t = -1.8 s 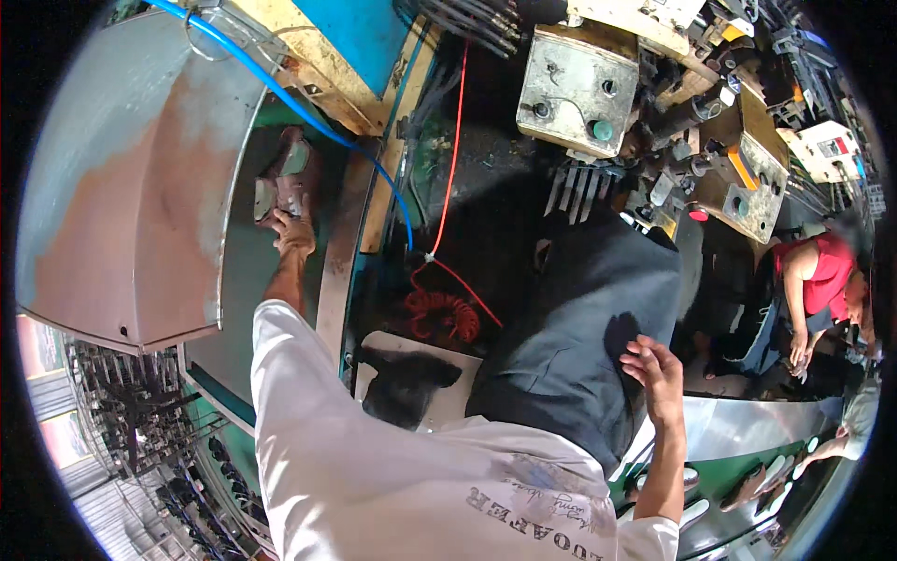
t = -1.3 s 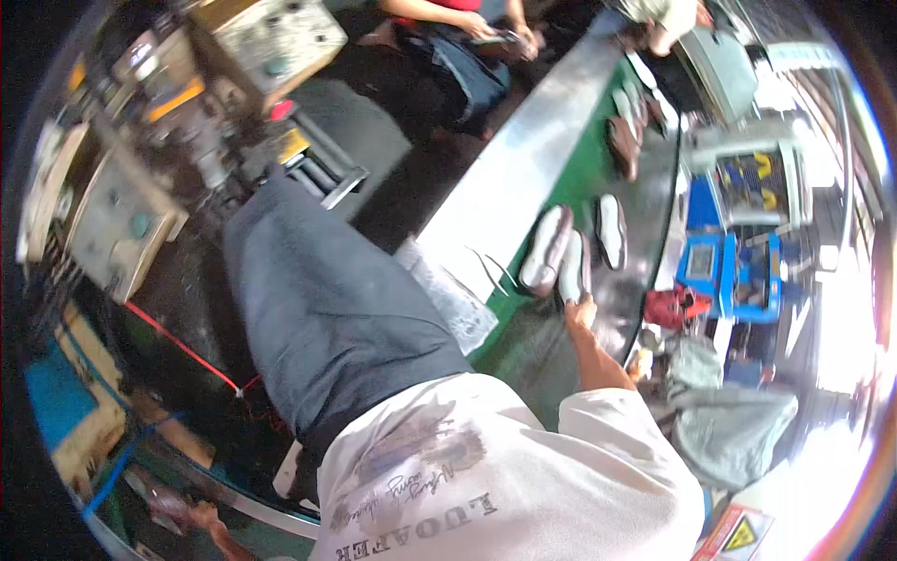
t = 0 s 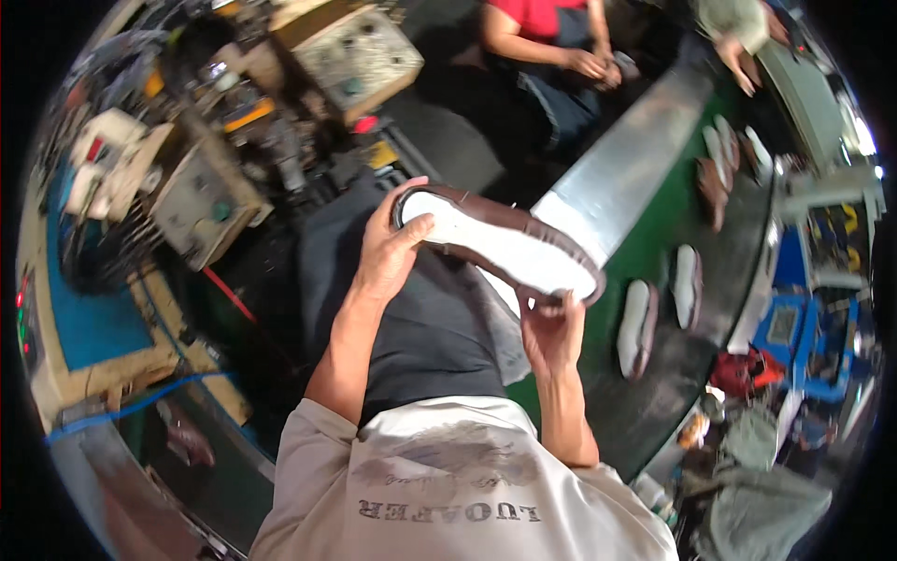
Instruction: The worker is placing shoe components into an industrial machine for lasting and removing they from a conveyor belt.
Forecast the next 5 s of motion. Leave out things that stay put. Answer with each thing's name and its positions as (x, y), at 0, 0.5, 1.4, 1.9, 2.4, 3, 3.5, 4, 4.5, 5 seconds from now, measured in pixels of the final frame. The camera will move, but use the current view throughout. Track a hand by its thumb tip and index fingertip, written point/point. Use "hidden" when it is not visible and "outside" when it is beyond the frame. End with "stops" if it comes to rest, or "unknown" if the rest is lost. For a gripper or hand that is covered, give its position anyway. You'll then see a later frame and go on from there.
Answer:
brown shoe with white insole: (498, 245) (367, 298) (383, 292) (400, 293) (384, 269) (233, 124) (197, 71) (178, 72) (162, 48) (171, 23)
left hand: (432, 218)/(428, 183) (327, 241)/(336, 218) (329, 254)/(351, 218) (389, 248)/(368, 222) (349, 217)/(355, 205) (307, 201)/(299, 192) (321, 224)/(310, 213) (312, 227)/(307, 222) (316, 228)/(310, 222) (316, 226)/(316, 221)
right hand: (567, 293)/(564, 266) (339, 271)/(364, 218) (393, 236)/(387, 222) (401, 245)/(410, 225) (418, 344)/(385, 309) (304, 208)/(261, 166) (243, 115)/(220, 81) (213, 127)/(189, 86) (179, 92)/(168, 55) (169, 88)/(162, 62)

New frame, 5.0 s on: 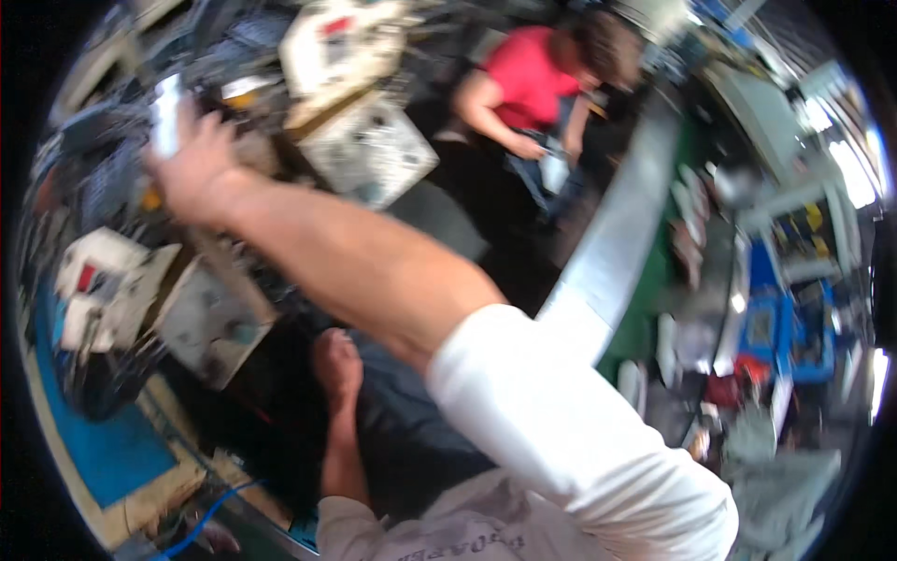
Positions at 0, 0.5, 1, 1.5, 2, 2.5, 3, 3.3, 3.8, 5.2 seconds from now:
brown shoe with white insole: (171, 123) (189, 154) (211, 188) (237, 223) stops
brown shoe with white insole: (632, 388) (632, 388) (625, 399) (542, 364) (433, 428) (442, 419) (448, 456) (450, 461) (445, 454) (456, 412)
left hand: (344, 342)/(342, 337) (319, 337)/(315, 327) (348, 347)/(345, 326) (522, 358)/(507, 328) (407, 432)/(401, 401) (426, 443)/(413, 397) (409, 417)/(388, 370) (422, 421)/(393, 382) (404, 418)/(381, 380) (445, 428)/(421, 396)
right hand: (170, 204)/(154, 165) (601, 402)/(620, 384) (615, 401)/(634, 384) (550, 366)/(536, 338) (458, 404)/(441, 381) (464, 401)/(447, 378) (442, 438)/(432, 373) (428, 437)/(419, 373) (449, 416)/(426, 359) (470, 426)/(468, 379)

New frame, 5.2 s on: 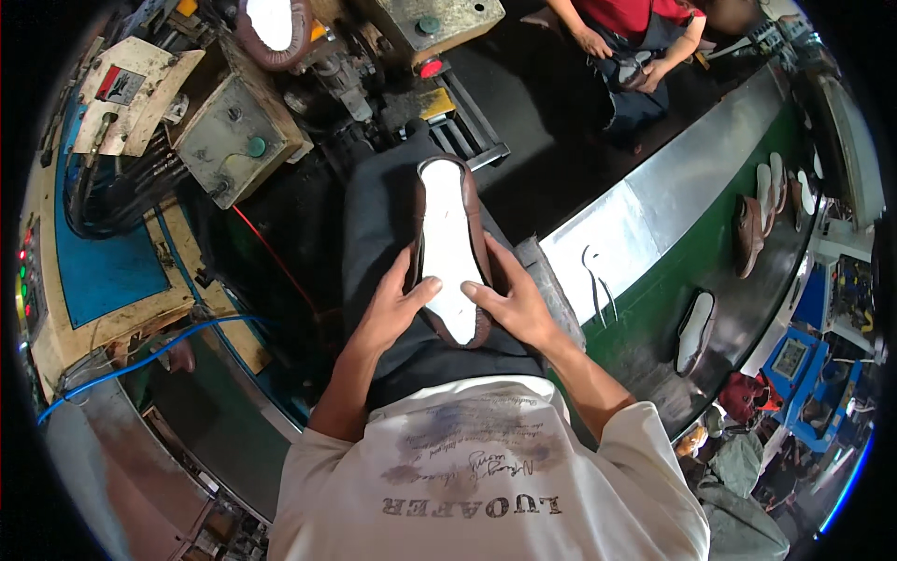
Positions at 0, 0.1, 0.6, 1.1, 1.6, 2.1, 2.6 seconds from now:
brown shoe with white insole: (273, 22) (273, 22) (273, 22) (273, 22) (274, 13) (198, 170) (327, 255)
brown shoe with white insole: (450, 251) (452, 256) (445, 236) (446, 237) (484, 153) outside (252, 2)
left hand: (438, 279)/(426, 237) (439, 295)/(427, 250) (437, 286)/(443, 252) (398, 170)/(405, 163) (245, 23)/(266, 17) (158, 232)/(230, 154) (297, 269)/(344, 246)
right hand: (467, 286)/(485, 235) (479, 297)/(487, 250) (472, 337)/(443, 279) (484, 322)/(446, 296) (501, 263)/(488, 210) (299, 48)/(265, 8) (275, 66)/(247, 32)

